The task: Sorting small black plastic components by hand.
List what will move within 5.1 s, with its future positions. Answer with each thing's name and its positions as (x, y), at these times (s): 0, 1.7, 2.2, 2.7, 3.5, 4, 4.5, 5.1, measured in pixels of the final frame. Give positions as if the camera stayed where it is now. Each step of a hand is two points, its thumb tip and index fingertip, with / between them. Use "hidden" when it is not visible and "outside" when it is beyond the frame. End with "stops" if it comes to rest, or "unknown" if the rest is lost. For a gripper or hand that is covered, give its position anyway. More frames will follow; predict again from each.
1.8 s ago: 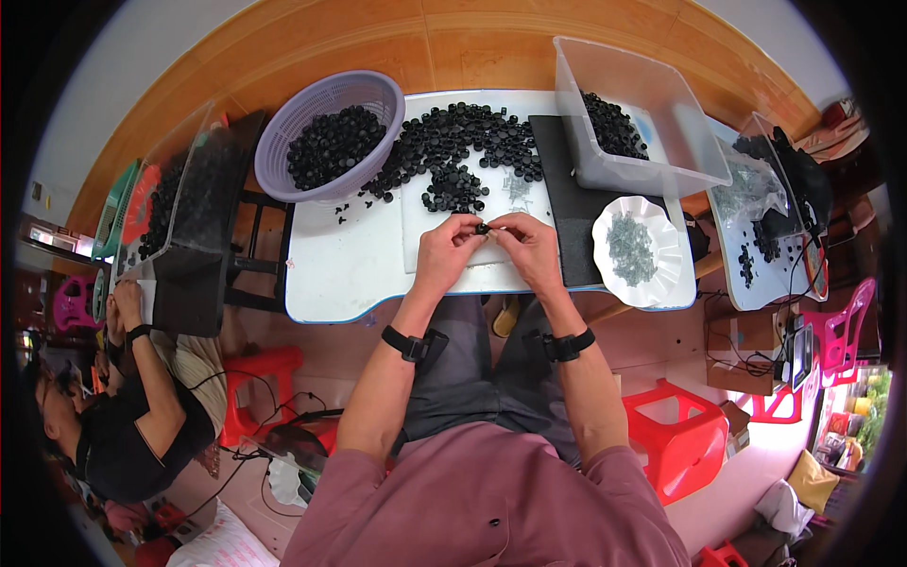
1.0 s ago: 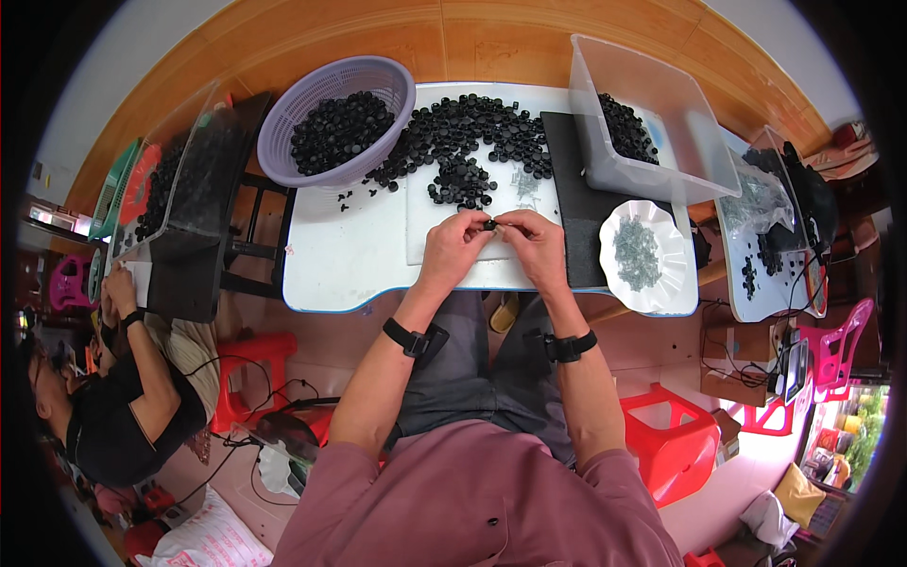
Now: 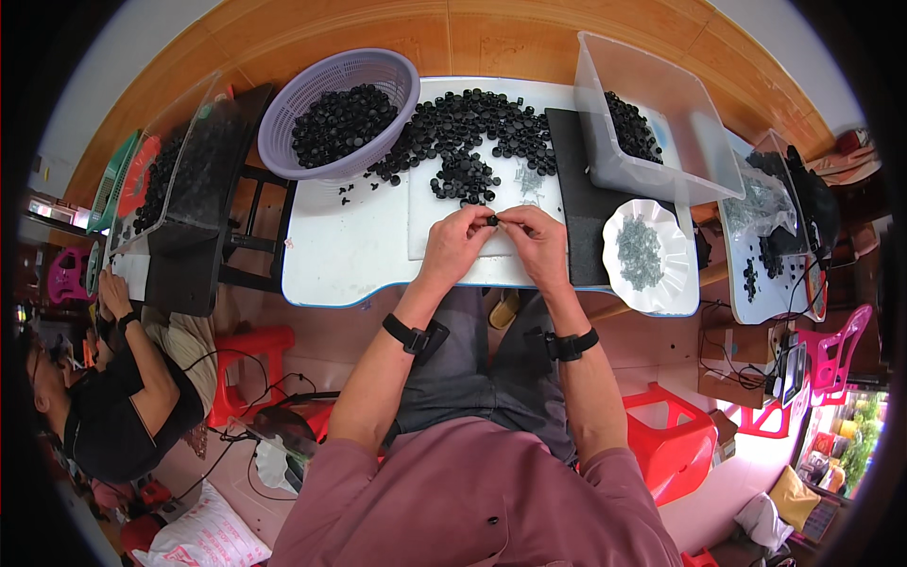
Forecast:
left hand: (492, 229)/(489, 212) (484, 223)/(484, 210) (487, 223)/(485, 209) (391, 116)/(380, 95) (494, 218)/(491, 207) (484, 215)/(483, 201) (491, 223)/(489, 210) (491, 223)/(487, 211)
right hand: (505, 223)/(501, 214) (500, 219)/(500, 209) (502, 222)/(501, 218) (517, 207)/(518, 204) (563, 210)/(565, 205) (533, 205)/(536, 205) (516, 207)/(512, 199) (500, 215)/(499, 208)

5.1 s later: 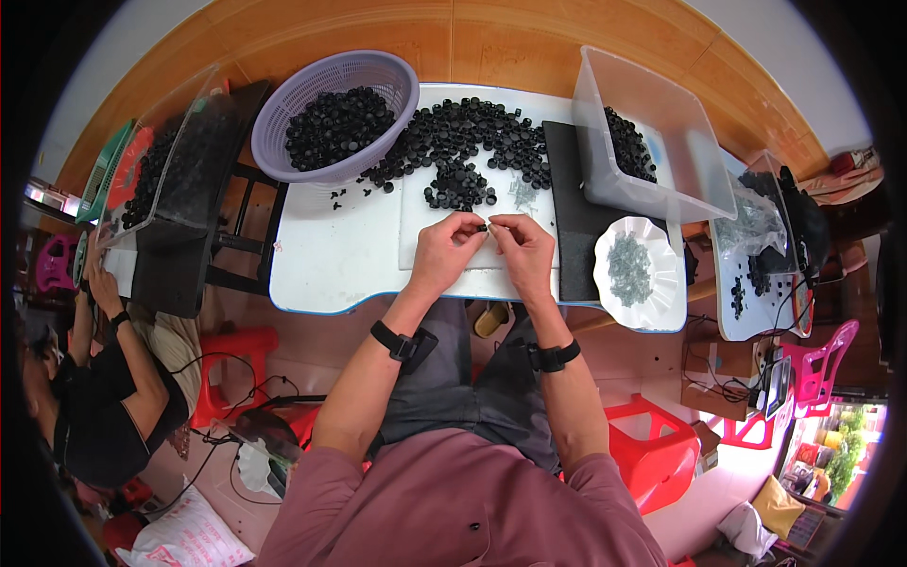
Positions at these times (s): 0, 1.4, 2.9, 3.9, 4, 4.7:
left hand: (483, 235)/(480, 222) (478, 232)/(477, 219) (441, 219)/(434, 212) (470, 240)/(466, 222) stops

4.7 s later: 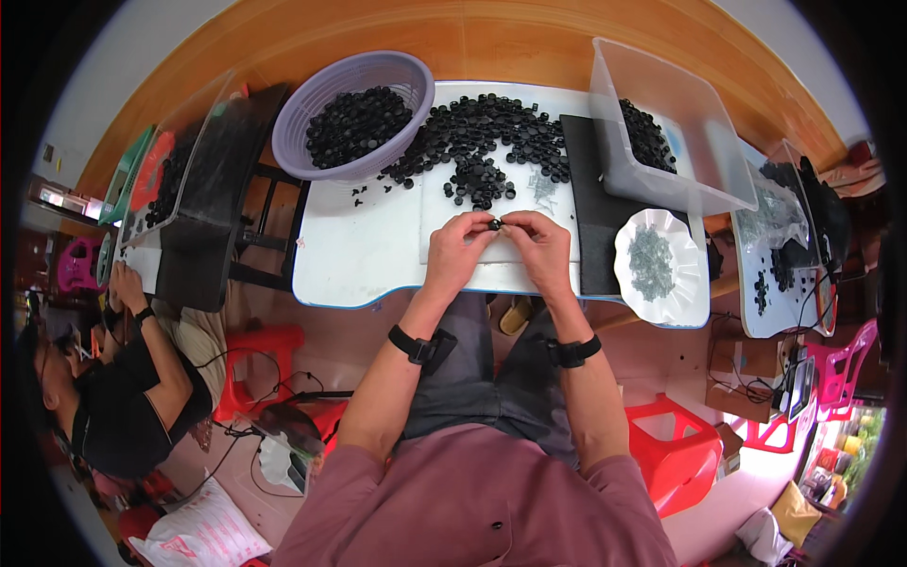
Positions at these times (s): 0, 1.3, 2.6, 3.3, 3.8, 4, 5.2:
small black plastic cap: hidden hidden hidden hidden (458, 202) (459, 201) (491, 221)
left hand: (492, 234)/(487, 216) (493, 237)/(489, 220) (489, 228)/(487, 217) (424, 156)/(412, 134) (462, 211)/(453, 201) (463, 208)/(455, 200) (494, 230)/(491, 215)
right hand: (506, 227)/(505, 218) (506, 232)/(502, 225) (511, 221)/(515, 206) (517, 219)/(516, 211) (543, 210)/(544, 203) (545, 210)/(547, 203) (534, 209)/(532, 208)

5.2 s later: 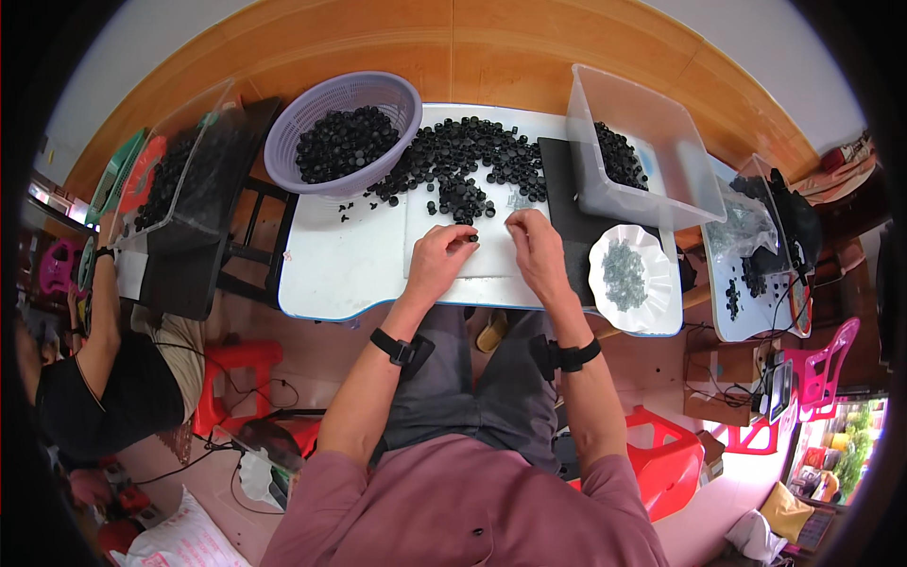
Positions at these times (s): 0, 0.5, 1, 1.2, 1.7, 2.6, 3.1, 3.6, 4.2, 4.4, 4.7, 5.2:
left hand: (475, 247)/(472, 232) (475, 251)/(474, 236) (476, 252)/(475, 238) (476, 253)/(476, 240) (476, 249)/(474, 234) (474, 248)/(474, 234) (467, 241)/(465, 224) (458, 235)/(450, 220) (474, 247)/(469, 231) (474, 246)/(470, 226) (473, 248)/(471, 229) (478, 250)/(473, 233)
right hand: (513, 227)/(512, 225) (486, 243)/(486, 232) (487, 247)/(485, 236) (487, 247)/(486, 238) (484, 243)/(484, 240) (485, 244)/(481, 235) (492, 240)/(492, 231) (493, 239)/(495, 229) (483, 242)/(483, 232) stops

